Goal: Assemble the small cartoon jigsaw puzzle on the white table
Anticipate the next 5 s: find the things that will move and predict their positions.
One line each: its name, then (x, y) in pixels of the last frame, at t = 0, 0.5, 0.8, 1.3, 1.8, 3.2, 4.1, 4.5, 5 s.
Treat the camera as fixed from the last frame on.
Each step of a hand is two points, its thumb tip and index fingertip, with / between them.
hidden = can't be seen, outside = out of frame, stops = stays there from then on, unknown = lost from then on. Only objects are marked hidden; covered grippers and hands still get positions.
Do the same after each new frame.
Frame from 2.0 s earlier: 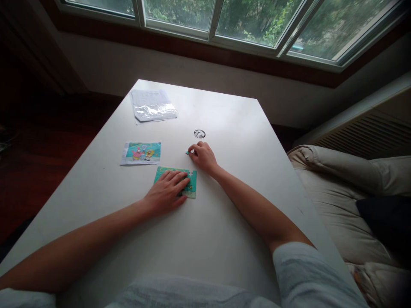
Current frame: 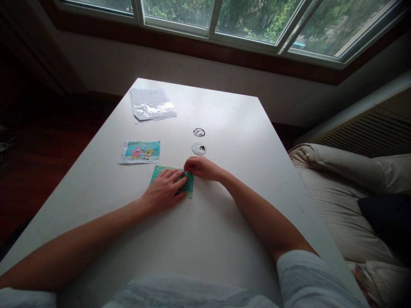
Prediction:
green cartoon jigsaw puzzle board: (172, 181) (172, 182) (172, 182) (171, 183) (171, 183) (174, 185) (193, 178) (198, 173) (207, 169)
left hand: (185, 192)/(190, 180) (185, 191)/(191, 179) (186, 192)/(190, 178) (186, 193)/(189, 176) (183, 185)/(186, 177) (169, 174)/(174, 170) (183, 183)/(188, 172) (188, 191)/(193, 170) (190, 167)/(195, 154)
right hand: (191, 171)/(187, 172) (190, 171)/(185, 171) (188, 171)/(187, 169) (191, 168)/(189, 169) (188, 172)/(188, 170) (181, 210)/(180, 181) (207, 192)/(203, 177) (206, 189)/(208, 168) (201, 176)/(205, 160)

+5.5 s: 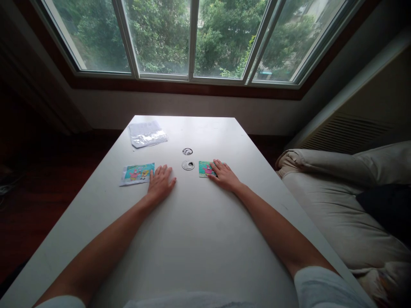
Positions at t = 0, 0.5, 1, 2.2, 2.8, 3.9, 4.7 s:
green cartoon jigsaw puzzle board: (213, 169) (211, 163) (212, 163) (213, 163) (218, 160) stops
left hand: (175, 178)/(173, 169) (170, 169)/(169, 160) (169, 169)/(169, 162) (175, 174)/(176, 164) (178, 178)/(176, 165) (185, 189)/(184, 173) (184, 188)/(185, 174)
right hand: (209, 175)/(210, 164) (200, 165)/(204, 157) (199, 163)/(200, 157) (196, 165)/(197, 159) (205, 163)/(203, 159) unknown

